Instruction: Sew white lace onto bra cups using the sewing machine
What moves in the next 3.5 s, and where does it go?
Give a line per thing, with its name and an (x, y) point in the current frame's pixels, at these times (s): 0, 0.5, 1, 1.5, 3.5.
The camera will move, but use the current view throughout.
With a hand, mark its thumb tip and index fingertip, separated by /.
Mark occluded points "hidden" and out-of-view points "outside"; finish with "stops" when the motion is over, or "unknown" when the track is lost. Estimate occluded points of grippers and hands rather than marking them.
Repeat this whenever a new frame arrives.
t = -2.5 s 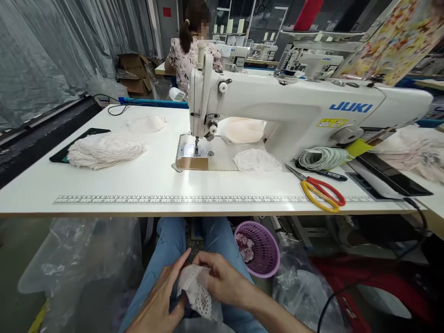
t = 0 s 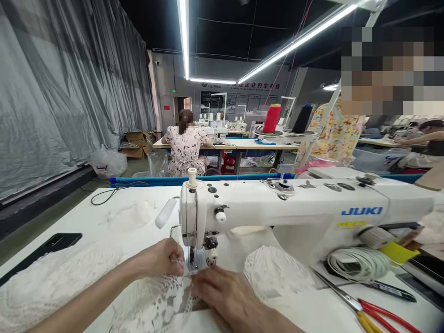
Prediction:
white lace bra cup piece: (154, 303) (156, 293) (158, 278) (159, 275) (160, 254)
left hand: (180, 271)/(177, 272) (185, 270)/(193, 280) (186, 271)/(193, 268) stops
right hand: (203, 297)/(195, 297) (197, 295)/(193, 294) (204, 293)/(199, 294) (203, 290)/(199, 294) (197, 290)/(194, 276)

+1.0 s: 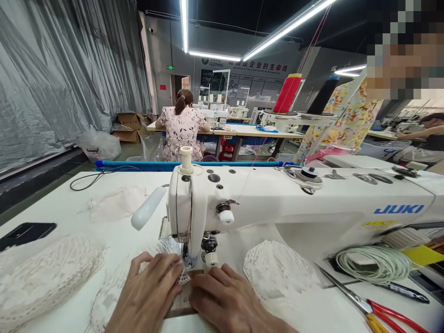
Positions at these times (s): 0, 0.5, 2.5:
white lace bra cup piece: (142, 282) (144, 278) (147, 251)
right hand: (198, 299)/(193, 298) (197, 297)/(192, 299) (190, 293)/(187, 276)

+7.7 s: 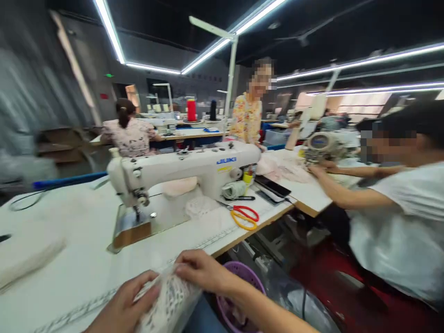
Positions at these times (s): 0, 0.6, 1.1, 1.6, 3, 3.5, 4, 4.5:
white lace bra cup piece: (170, 302) (140, 326) (141, 303) (136, 241) (134, 233) (135, 232) (133, 223) (130, 222)
left hand: (165, 287)/(166, 292) (148, 306)/(135, 323) (136, 285)/(123, 306) (114, 231)/(125, 235) (124, 232)/(135, 225) (127, 224)/(130, 223) (130, 224)/(135, 223) (128, 227)/(132, 224)
right hand: (170, 272)/(174, 276) (150, 292)/(163, 292) (148, 297)/(165, 289) (151, 226)/(154, 229) (130, 242)/(140, 230) (140, 232)/(140, 217) (133, 240)/(139, 227) (138, 219)/(139, 226)

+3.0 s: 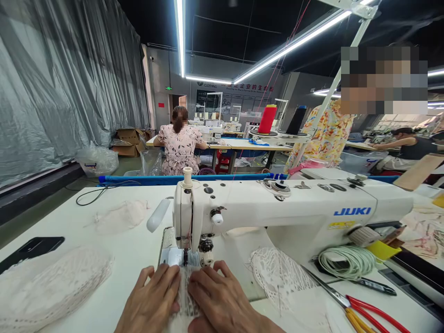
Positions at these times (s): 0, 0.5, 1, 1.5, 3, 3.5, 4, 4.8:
white lace bra cup piece: (184, 298) (182, 288) (186, 283) (182, 281) (184, 278) (185, 276) (185, 276) (182, 270)
left hand: (170, 286)/(184, 276) (172, 264)/(177, 265) (183, 287)/(187, 280) (181, 294)/(184, 285) (185, 285)/(183, 290) (177, 290)/(188, 298) (178, 292)/(189, 293) (184, 295)/(190, 288)
right hand: outside/(191, 294) (190, 294)/(191, 265) outside/(192, 291) (195, 281)/(194, 292) (190, 300)/(195, 278) (201, 291)/(197, 299) (201, 289)/(197, 302) (186, 326)/(193, 285)

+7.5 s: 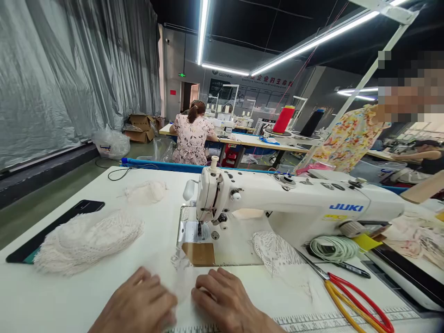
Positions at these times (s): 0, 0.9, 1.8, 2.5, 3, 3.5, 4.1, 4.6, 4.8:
white lace bra cup piece: (173, 282) (183, 275) (182, 257) (186, 232) (180, 226) (180, 227) (180, 223) (185, 235) (175, 248)
right hand: (203, 301)/(196, 296) (207, 274)/(205, 281) (197, 272)/(202, 262) (202, 260)/(202, 241) (206, 260)/(204, 244) (208, 256)/(205, 248) (206, 261)/(204, 244) (199, 283)/(196, 257) (169, 296)/(177, 269)

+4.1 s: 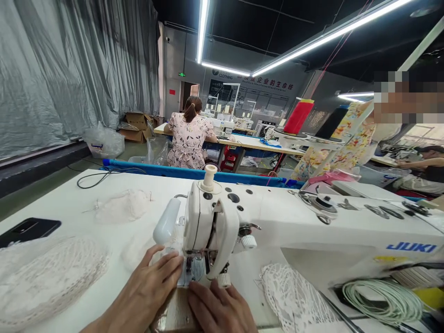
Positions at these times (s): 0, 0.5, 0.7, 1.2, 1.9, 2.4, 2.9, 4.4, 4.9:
white lace bra cup piece: (158, 257) (160, 287) (139, 315) hidden hidden hidden hidden hidden hidden
left hand: (173, 274)/(189, 272) (126, 303)/(142, 299) outside unknown
right hand: outside/(191, 293) outside/(175, 327) outside unknown

